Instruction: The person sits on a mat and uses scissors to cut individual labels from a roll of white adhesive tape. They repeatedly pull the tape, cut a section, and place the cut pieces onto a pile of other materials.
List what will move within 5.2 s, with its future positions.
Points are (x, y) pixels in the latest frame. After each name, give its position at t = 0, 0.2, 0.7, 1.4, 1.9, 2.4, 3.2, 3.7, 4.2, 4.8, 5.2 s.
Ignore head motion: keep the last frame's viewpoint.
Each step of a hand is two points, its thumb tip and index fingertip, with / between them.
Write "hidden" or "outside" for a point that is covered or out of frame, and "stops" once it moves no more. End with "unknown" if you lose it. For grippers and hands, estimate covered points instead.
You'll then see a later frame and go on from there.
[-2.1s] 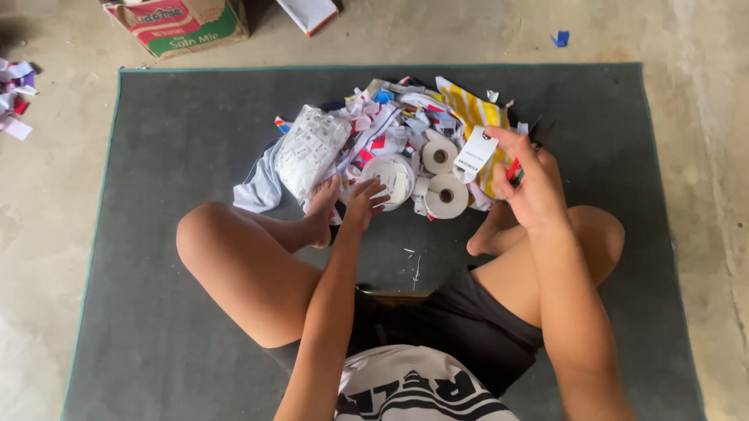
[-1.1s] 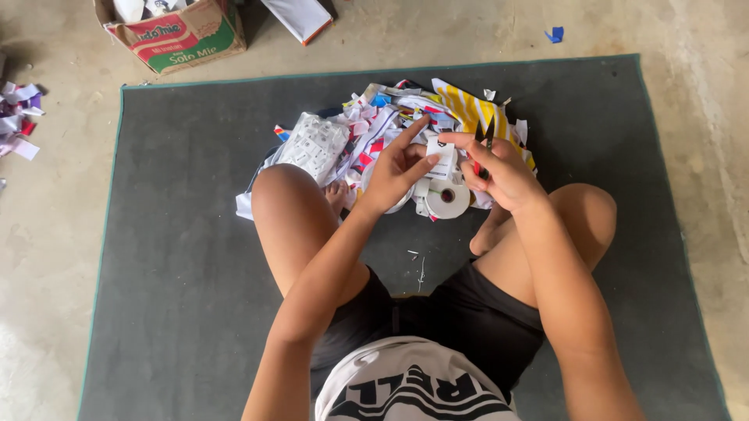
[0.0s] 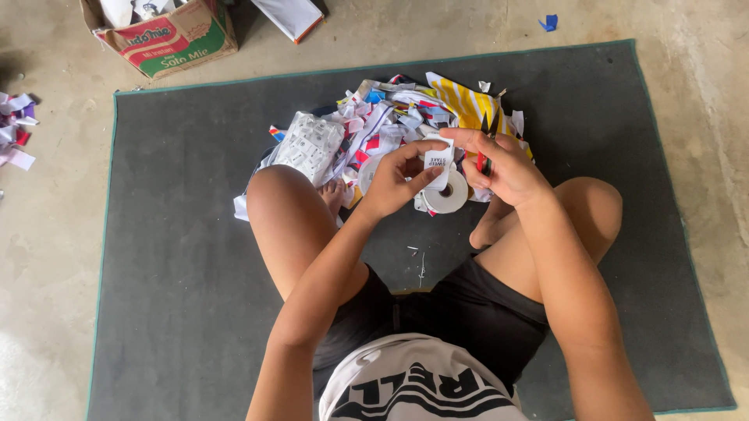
red-handled thread snips: (485, 143) (486, 146) (485, 134) (458, 160) stops
white printed label strip: (439, 163) (435, 183) (432, 176) (437, 174) (440, 151) (442, 150) (443, 151) (442, 149) (440, 149) (440, 150) (427, 155)
left hand: (437, 171)/(444, 147) (433, 174)/(444, 150) (435, 174)/(437, 132) (435, 181)/(436, 139) (435, 180)/(441, 142) (435, 182)/(440, 144) (438, 184)/(444, 144) (433, 181)/(439, 143) (435, 182)/(440, 143) (434, 183)/(439, 144) (424, 187)/(427, 145)
right hand: (478, 139)/(447, 136) (477, 141)/(446, 138) (481, 114)/(463, 139) (467, 132)/(474, 170) (462, 138)/(472, 173) (461, 140)/(474, 172) (461, 139)/(472, 173) (463, 139)/(477, 171) (461, 138)/(475, 171) (458, 139)/(472, 171) (440, 146)/(460, 175)

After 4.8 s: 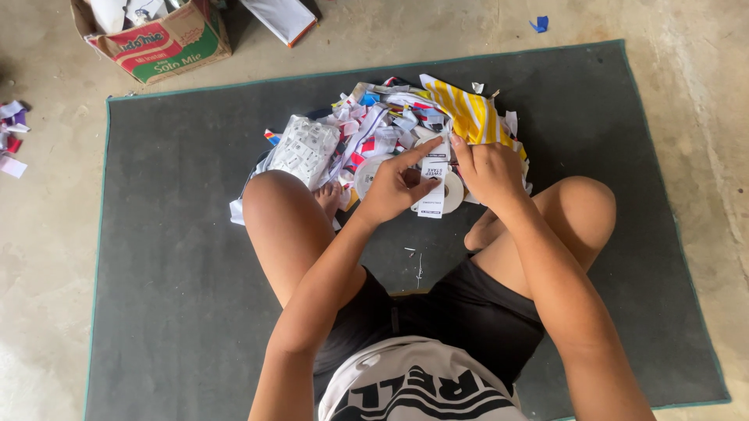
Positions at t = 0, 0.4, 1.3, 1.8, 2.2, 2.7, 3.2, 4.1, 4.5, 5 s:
right hand: (454, 139)/(468, 171) (436, 147)/(456, 175) (460, 139)/(475, 173) stops

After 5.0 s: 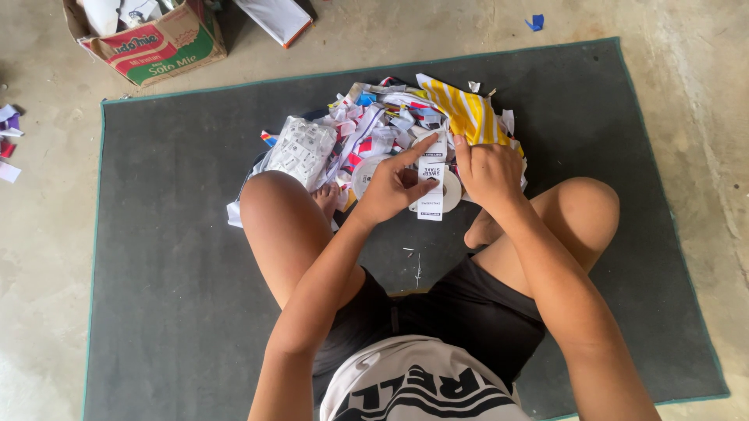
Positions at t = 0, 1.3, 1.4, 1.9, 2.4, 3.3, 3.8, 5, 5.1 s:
red-handled thread snips: (452, 163) (451, 163) (452, 162) (451, 163) (451, 162) hidden hidden (474, 141) (476, 141)
stack of cut white labels: (431, 193) (430, 193) (430, 193) (429, 194) (429, 194) (429, 195) (429, 195) (429, 204) (430, 209)
left hand: (431, 184)/(433, 139) (433, 186)/(434, 137) (433, 186)/(435, 138) (432, 186)/(434, 138) (433, 186)/(434, 137) (433, 187)/(434, 139) (432, 187)/(433, 139) (431, 193)/(441, 155) (433, 197)/(444, 160)
right hand: (458, 138)/(473, 173) (457, 139)/(474, 172) (457, 138)/(474, 172) (456, 139)/(473, 172) (458, 138)/(473, 173) (454, 139)/(469, 175) (455, 139)/(467, 174) (477, 125)/(440, 132) (478, 124)/(440, 133)

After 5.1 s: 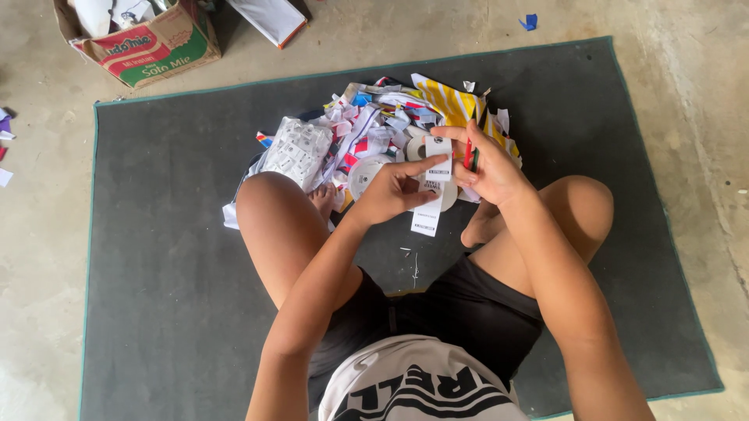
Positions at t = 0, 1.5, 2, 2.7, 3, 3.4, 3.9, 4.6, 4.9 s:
red-handled thread snips: (472, 140) (510, 128) (492, 135) (478, 135) (498, 127) (507, 123) (482, 137) (459, 150) (453, 155)
white printed label strip: (438, 158) (471, 140) (462, 146) (445, 169) (449, 179) (455, 181) (435, 177) (425, 173) (432, 178)
stack of cut white labels: (427, 208) (364, 183) (374, 181) (374, 181) (374, 181) (374, 181) hidden hidden hidden
left hand: (430, 196)/(440, 159) (370, 186)/(362, 183) (376, 188)/(359, 186) (452, 185)/(452, 165) (449, 197)/(442, 149) (454, 208)/(465, 171) (439, 177)/(448, 143) (434, 176)/(439, 127) (437, 185)/(447, 137)
right hand: (474, 123)/(436, 133) (504, 105)/(475, 103) (478, 116)/(458, 117) (447, 153)/(436, 134) (461, 140)/(456, 119) (469, 122)/(463, 107) (459, 135)/(474, 112) (474, 126)/(473, 163) (465, 130)/(469, 163)

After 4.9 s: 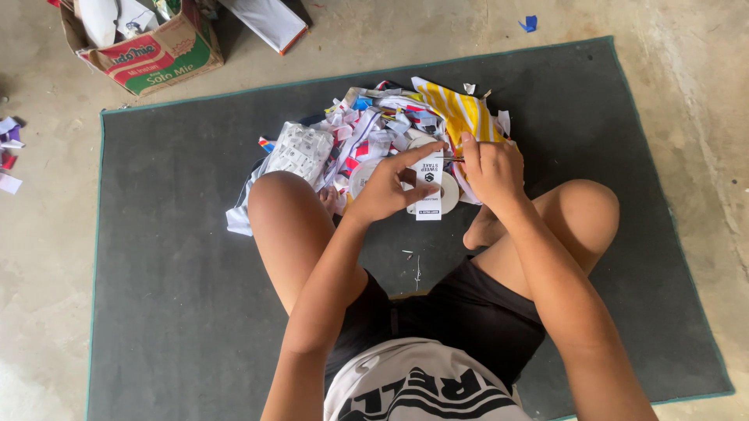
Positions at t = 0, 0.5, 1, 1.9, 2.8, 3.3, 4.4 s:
white printed label strip: (429, 181) (433, 178) (436, 150) stops

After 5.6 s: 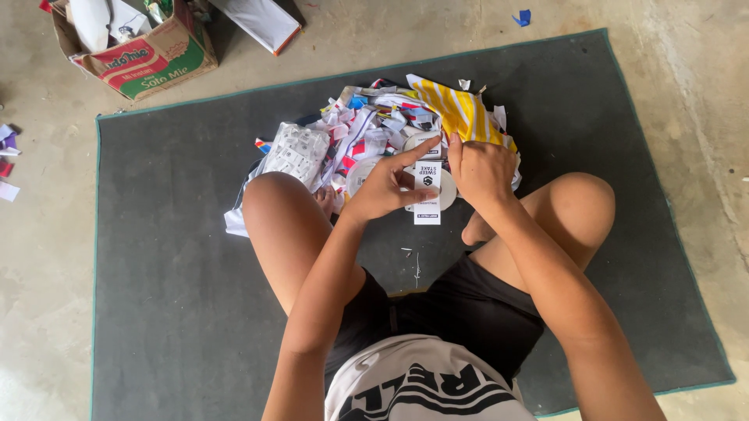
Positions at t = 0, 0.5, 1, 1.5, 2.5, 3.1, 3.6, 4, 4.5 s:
red-handled thread snips: hidden hidden (462, 144) (468, 138) (518, 118) (514, 118) (495, 120) (471, 142) (499, 126)
white printed label strip: (429, 149) (429, 149) (418, 144) (433, 154) (487, 123) (481, 130) (466, 142) (439, 165) (445, 176)
stack of cut white labels: (427, 193) (427, 191) (416, 186) (426, 196) (375, 185) stops
left hand: (433, 197)/(438, 138) (434, 197)/(438, 140) (425, 190)/(426, 132) (423, 205)/(437, 162) (389, 183)/(387, 180) (381, 175)/(365, 170) (398, 166)/(386, 158) (438, 184)/(441, 159) (434, 204)/(438, 149)
right hand: (452, 135)/(467, 169) (451, 136)/(466, 167) (476, 116)/(460, 164) (481, 119)/(435, 131) (517, 95)/(494, 92) (507, 104)/(492, 98) (480, 114)/(468, 110) (457, 137)/(433, 143) (484, 107)/(458, 102)

